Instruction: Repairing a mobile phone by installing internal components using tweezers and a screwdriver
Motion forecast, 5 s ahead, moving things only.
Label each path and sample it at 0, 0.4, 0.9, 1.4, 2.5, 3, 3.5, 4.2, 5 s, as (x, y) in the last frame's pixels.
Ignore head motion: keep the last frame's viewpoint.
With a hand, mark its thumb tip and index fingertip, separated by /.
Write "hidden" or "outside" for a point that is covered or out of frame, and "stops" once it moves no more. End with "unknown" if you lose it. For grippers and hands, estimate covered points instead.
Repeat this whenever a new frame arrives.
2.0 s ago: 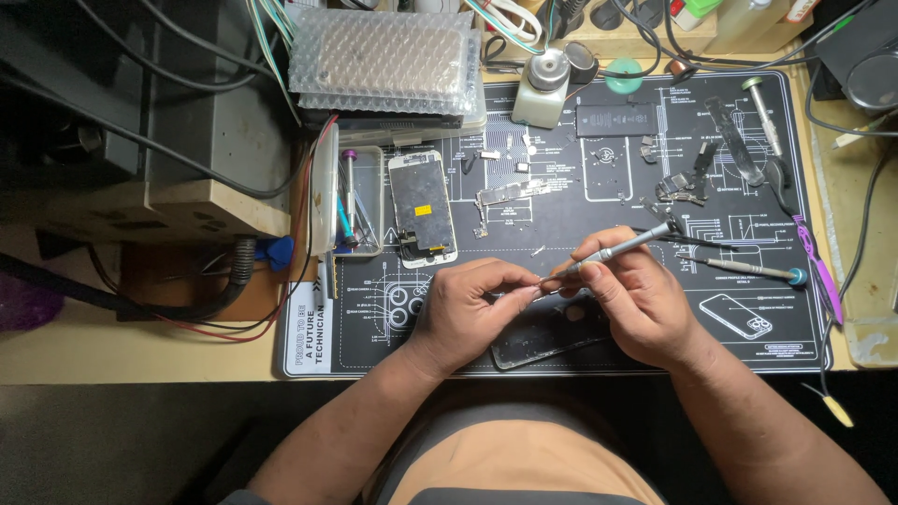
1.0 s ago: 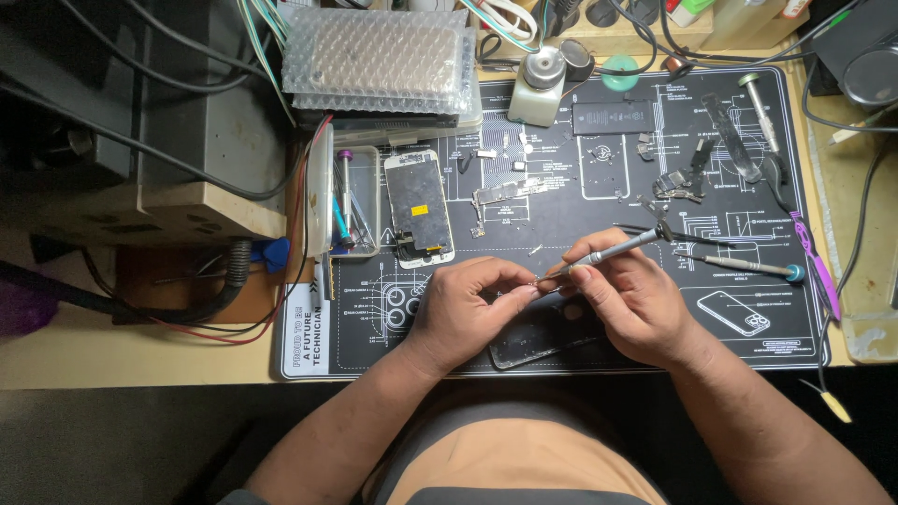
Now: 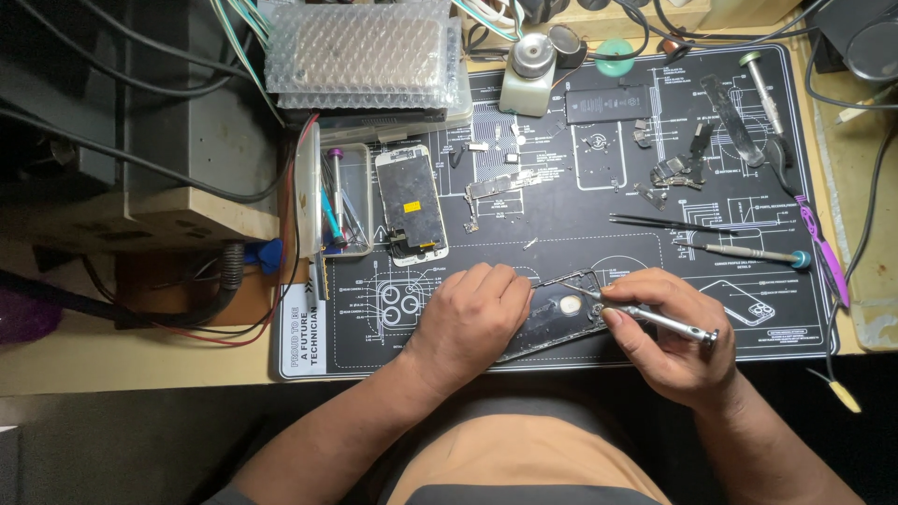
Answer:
silver precision screwdriver: (645, 314) (603, 332) (586, 321) (571, 316) (570, 313) (578, 303) (584, 286) (587, 271) (574, 260)
dark grey phone back housing: (547, 320) (547, 315) (556, 309) (557, 304) (557, 303) (556, 294) (566, 280) (572, 266) (567, 262)
left hand: (528, 288)/(516, 292) (527, 284)/(511, 299) (520, 280)/(515, 306) (525, 287)/(519, 295) (525, 286)/(520, 292) (527, 279)/(519, 286) (533, 269)/(529, 275) (542, 251)/(536, 254) (537, 250)/(532, 254)
right hand: (606, 312)/(608, 296) (593, 354)/(589, 327) (593, 346)/(586, 323) (586, 339)/(582, 321) (583, 334)/(582, 316) (585, 312)/(591, 315) (596, 297)/(600, 298) (597, 286)/(602, 278) (594, 282)/(585, 262)

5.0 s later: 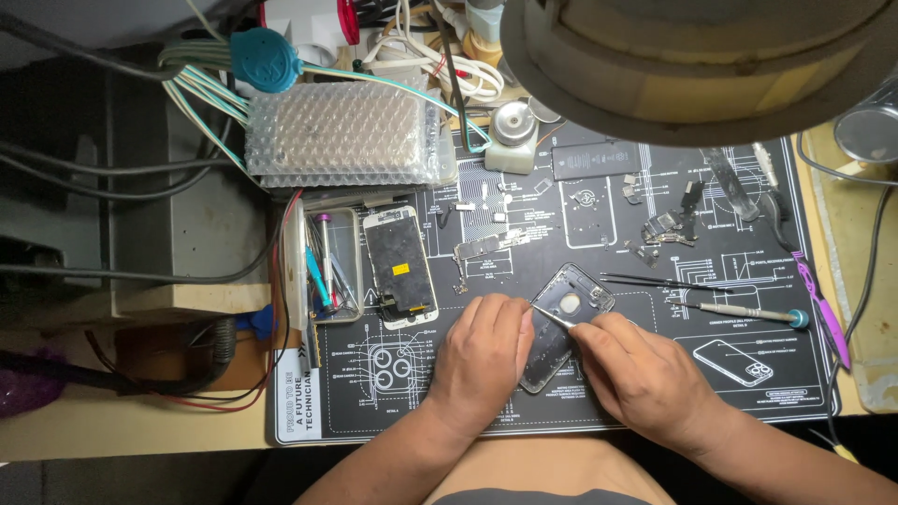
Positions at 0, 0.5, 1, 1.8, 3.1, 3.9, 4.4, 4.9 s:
silver precision screwdriver: (564, 324) (578, 327) (576, 323) (574, 323) (571, 317) (572, 318) (585, 316) (556, 311)
left hand: (527, 314)/(522, 317) (526, 314)/(525, 311) (524, 318)/(527, 313) (522, 315)/(526, 309) (523, 317)/(526, 310) (520, 315)/(526, 309) (521, 318)/(527, 310) (472, 302)/(479, 293)
right hand: (585, 348)/(575, 327) (581, 340)/(586, 330) (584, 334)/(582, 327) (579, 338)/(579, 320) (581, 324)/(582, 322) (577, 324)/(583, 323) (590, 328)/(590, 322) (574, 317)/(574, 316)

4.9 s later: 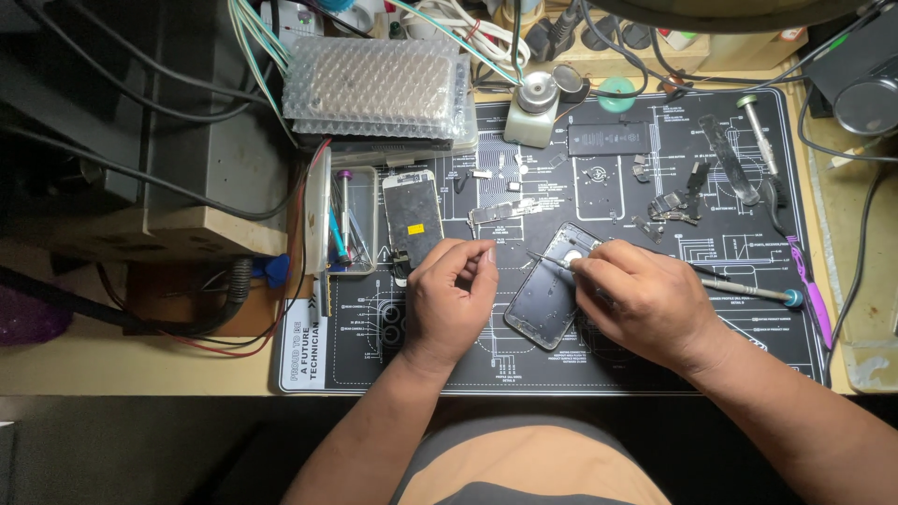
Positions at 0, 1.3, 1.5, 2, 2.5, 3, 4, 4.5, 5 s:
silver precision screwdriver: (565, 269) (550, 277) (552, 277) (551, 275) (556, 274) (555, 274) (561, 274) (576, 294) (579, 295)
left hand: (486, 255)/(492, 248) (494, 251)/(511, 257) (497, 252)/(511, 255) (496, 252)/(510, 253) (498, 249)/(510, 250) (497, 249)/(510, 249) (491, 244)/(513, 248) (525, 293)/(525, 285) (522, 292)/(528, 287)
right hand: (582, 276)/(583, 273) (566, 288)/(559, 287) (567, 287)/(561, 286) (565, 287)/(558, 285) (568, 285)/(561, 283) (567, 284)/(560, 280) (573, 284)/(569, 285) (586, 303)/(585, 299) (590, 307)/(589, 307)

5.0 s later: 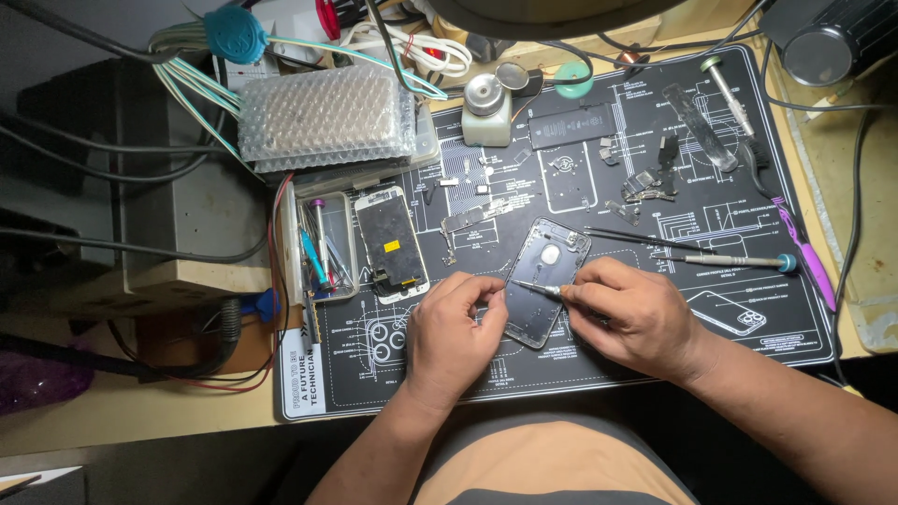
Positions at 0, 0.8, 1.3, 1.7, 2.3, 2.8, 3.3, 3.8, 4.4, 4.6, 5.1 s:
silver precision screwdriver: (554, 290) (555, 292) (538, 299) stops
left hand: (496, 295)/(501, 289) (481, 287)/(491, 280) stops
right hand: (567, 301)/(566, 301) (568, 304)/(564, 304) (555, 307)/(547, 308) (559, 307)/(551, 305) (558, 306)/(549, 307) (548, 303)/(541, 304) (549, 304)/(543, 305) (551, 304)/(545, 305) (554, 302)/(550, 302) stops

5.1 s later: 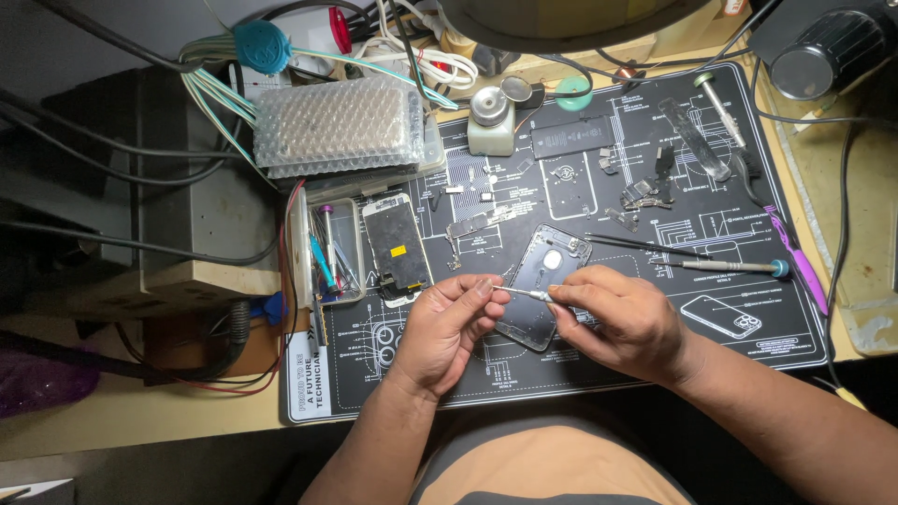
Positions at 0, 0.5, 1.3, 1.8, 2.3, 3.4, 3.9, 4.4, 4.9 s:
left hand: (485, 283)/(498, 280) (484, 282)/(497, 277) (503, 301)/(506, 291) (500, 301)/(506, 293) (500, 302)/(505, 294) (486, 285)/(501, 285) stops

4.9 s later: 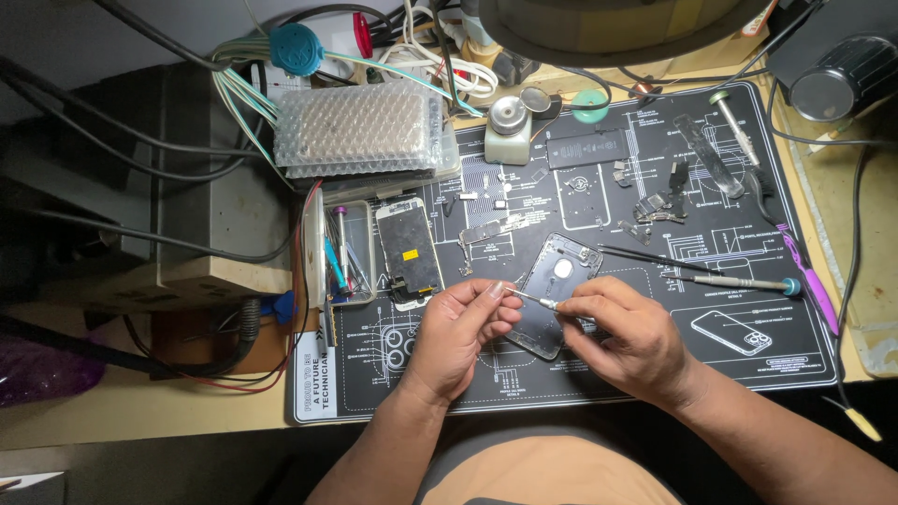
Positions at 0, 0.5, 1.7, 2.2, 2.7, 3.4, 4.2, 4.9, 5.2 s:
silver precision screwdriver: (551, 304) (555, 305) (565, 307) (565, 305) (573, 310) (564, 308) (565, 303) (572, 309) (561, 305)
left hand: (499, 285)/(513, 286) (499, 285)/(515, 288) (512, 311)/(511, 309) (511, 311)/(512, 307) (510, 312)/(517, 301) stops
right hand: (559, 316)/(557, 312) (563, 318)/(560, 316) (579, 318)/(578, 318) (577, 316)/(575, 314) (571, 318)/(576, 305) (570, 318)/(572, 310) (577, 313)/(562, 296) (567, 319)/(576, 300) (573, 310)/(578, 314)

